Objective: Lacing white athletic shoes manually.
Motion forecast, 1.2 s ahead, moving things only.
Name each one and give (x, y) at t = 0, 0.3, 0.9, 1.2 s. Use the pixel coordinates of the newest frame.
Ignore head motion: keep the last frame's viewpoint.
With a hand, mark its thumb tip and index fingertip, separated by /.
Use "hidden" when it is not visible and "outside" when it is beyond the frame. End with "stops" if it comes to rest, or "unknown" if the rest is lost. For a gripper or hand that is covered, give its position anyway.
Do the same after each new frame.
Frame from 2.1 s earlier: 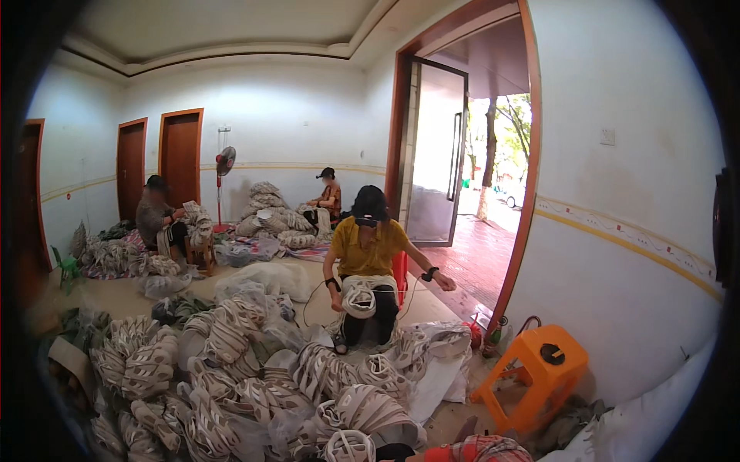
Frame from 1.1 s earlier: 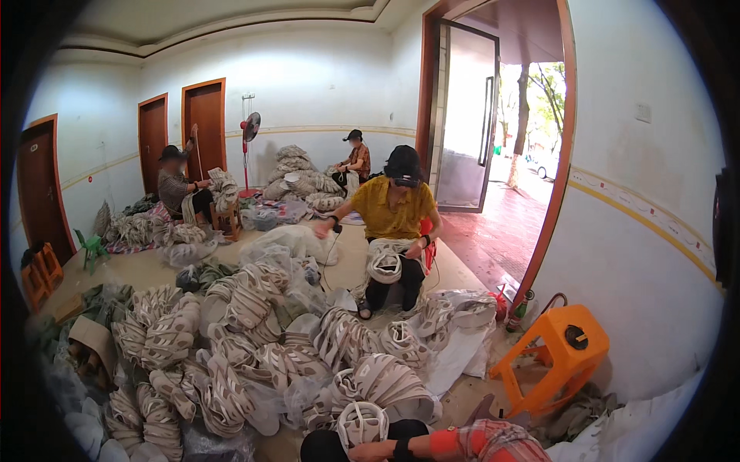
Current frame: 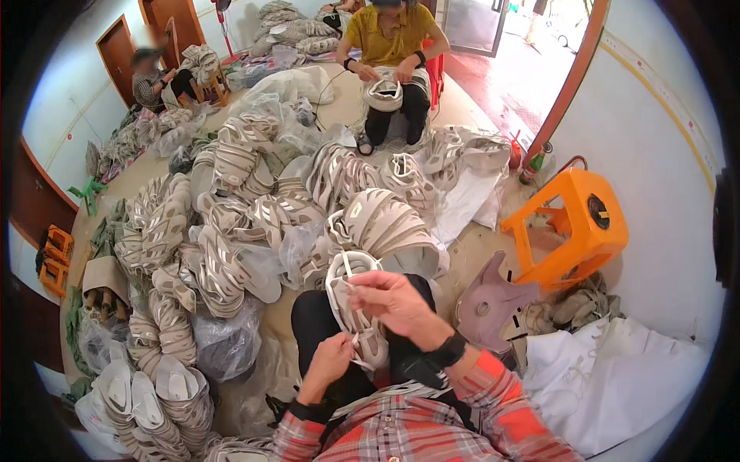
flat white shoelace: (353, 310) (376, 318) (435, 316) (438, 317)
left hand: (356, 342)/(353, 344) (304, 371)/(310, 375) (349, 344)/(352, 330) (346, 343)/(356, 330)
right hand: (361, 291)/(349, 279) (513, 245)/(512, 233) (680, 204)/(679, 197) (688, 203)/(685, 195)

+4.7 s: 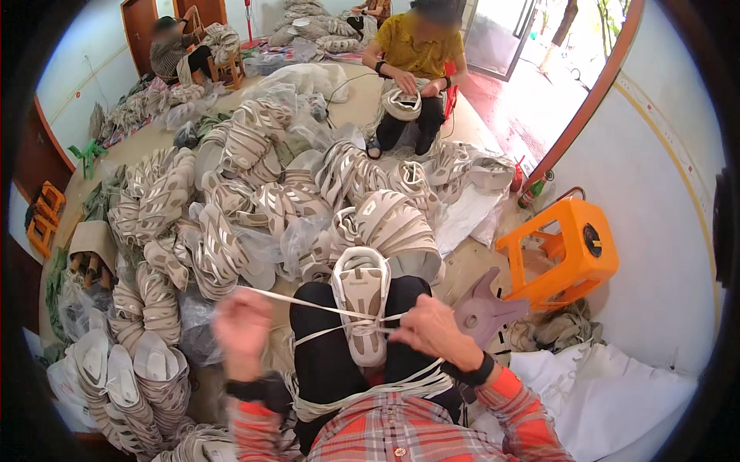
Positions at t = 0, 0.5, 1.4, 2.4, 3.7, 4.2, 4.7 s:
white and beige sneaker upper: (362, 305) (362, 304) (365, 301) (376, 296) stops
flat white shoelace: (353, 316) (280, 335) (351, 333) (334, 323) (391, 301) (439, 311) (377, 322)
right hand: (395, 336)/(415, 332) (346, 334)/(344, 332) (360, 326)/(358, 309) (412, 254)/(408, 258) (491, 260)/(492, 261) (666, 294)/(665, 298) (394, 315)/(393, 312)

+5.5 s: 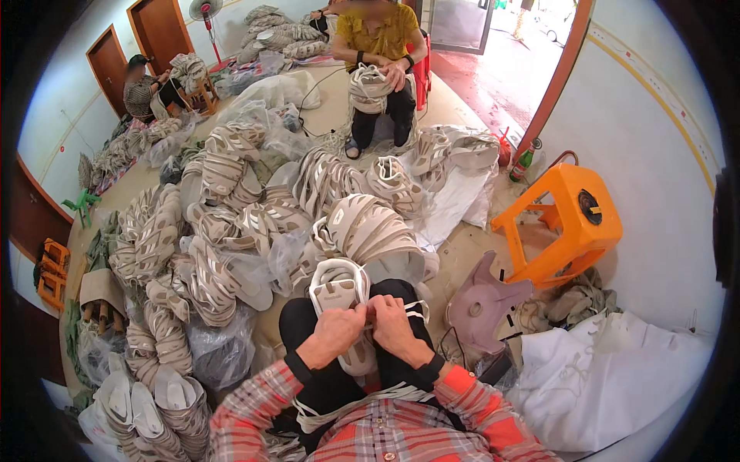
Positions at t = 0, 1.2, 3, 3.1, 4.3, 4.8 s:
white and beige sneaker upper: (346, 314) (300, 330) (349, 315) stops
flat white shoelace: (365, 326) (163, 352) (339, 327) stops
left hand: (358, 318)/(355, 315) (62, 366)/(56, 351) (331, 288)/(335, 284) (323, 291)/(326, 289) (317, 327)/(330, 337) (279, 333)/(281, 331)
right hand: (373, 319)/(371, 309) (175, 358)/(189, 363) (335, 329)/(330, 323) (330, 339)/(326, 334) (364, 317)/(359, 309) (370, 330)/(376, 337)

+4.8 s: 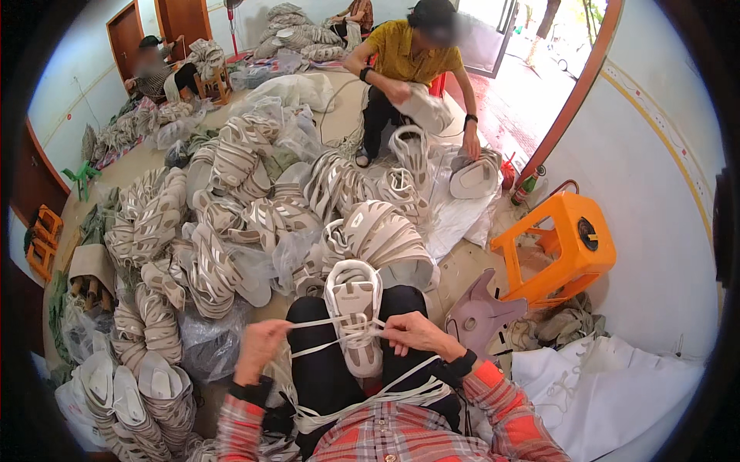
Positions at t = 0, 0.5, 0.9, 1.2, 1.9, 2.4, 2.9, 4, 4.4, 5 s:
flat white shoelace: (351, 327) (305, 331) (323, 369) (345, 334) (348, 335) (332, 324) (375, 308) (366, 323) (361, 324) (353, 320)
left hand: (285, 329)/(287, 327) (187, 351)/(188, 350) (207, 344)/(207, 339) (324, 324)/(326, 319) (333, 319)/(332, 323) (294, 345)/(302, 346) (321, 322)/(322, 309) (364, 307)/(366, 304) (341, 295)/(342, 290) (309, 305)/(315, 309)
right hand: (378, 332)/(383, 339) (351, 316)/(350, 309) (305, 420)/(303, 414) (331, 399)/(330, 393) (346, 313)/(343, 313) (358, 280)/(362, 277) (565, 238)/(565, 243) (375, 314)/(375, 306) (372, 319)/(376, 310) (387, 324)/(392, 321)

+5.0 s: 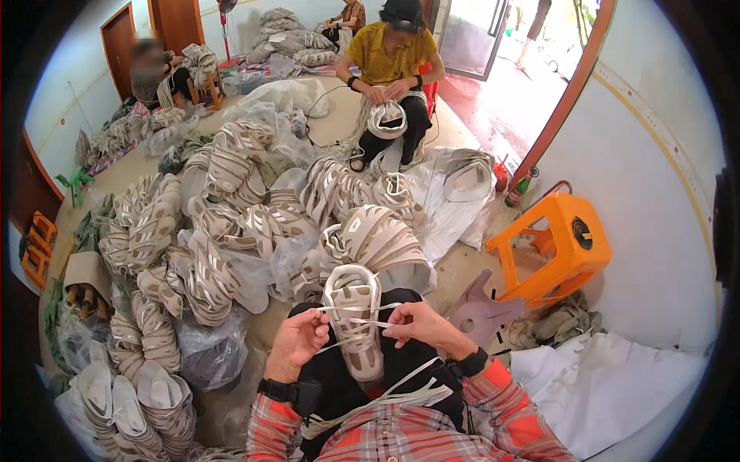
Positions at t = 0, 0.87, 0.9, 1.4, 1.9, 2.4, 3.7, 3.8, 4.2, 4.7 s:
flat white shoelace: (356, 325) (355, 323) (355, 322) (332, 333) (343, 338) (350, 338) (350, 319) (350, 320) (351, 320) (355, 314)
left hand: (312, 310)/(318, 315) (246, 297)/(251, 296) (218, 295)/(221, 292) (192, 307)/(195, 302) (329, 314)/(327, 314) (334, 311)/(330, 321) (294, 320)/(298, 310) (296, 321)/(300, 310) (315, 322)/(311, 303) (324, 320)/(324, 310)
right hand: (390, 327)/(394, 324) (394, 356)/(397, 349) (390, 342)/(391, 335) (314, 353)/(310, 351) (353, 310)/(349, 304) (345, 311)/(342, 306) (376, 262)/(365, 261) (385, 256)/(374, 255) (391, 257)/(380, 257) (438, 255)/(432, 252)

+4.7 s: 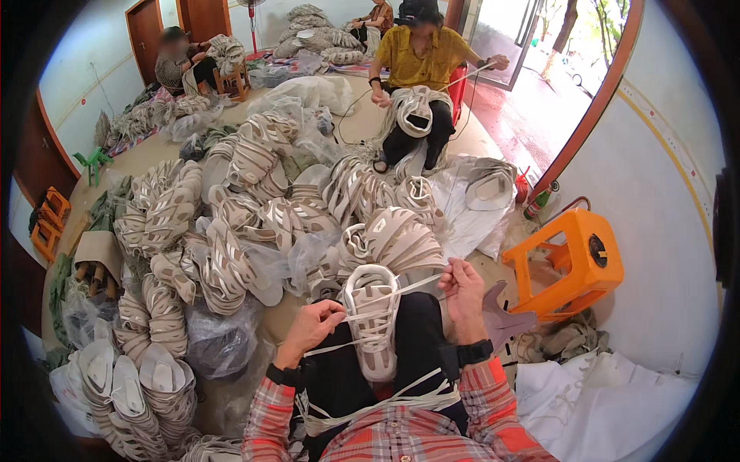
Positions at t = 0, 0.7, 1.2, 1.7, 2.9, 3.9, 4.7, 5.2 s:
flat white shoelace: (372, 314) (364, 335) (270, 370) (349, 398) (367, 341) (392, 327) (382, 330) (383, 328)
left hand: (340, 318)/(341, 308) (309, 340)/(307, 340) (128, 400)/(130, 402) (132, 362)/(138, 360) (352, 339)/(348, 341) (355, 353)/(354, 356) (376, 343)/(374, 328) (382, 340)/(382, 324)
right hand: (458, 262)/(452, 258) (391, 338)/(384, 330) (357, 339)/(361, 343) (334, 445)/(333, 437) (373, 341)/(372, 338) (520, 273)/(521, 261) (419, 326)/(419, 322) (399, 333)/(396, 325)

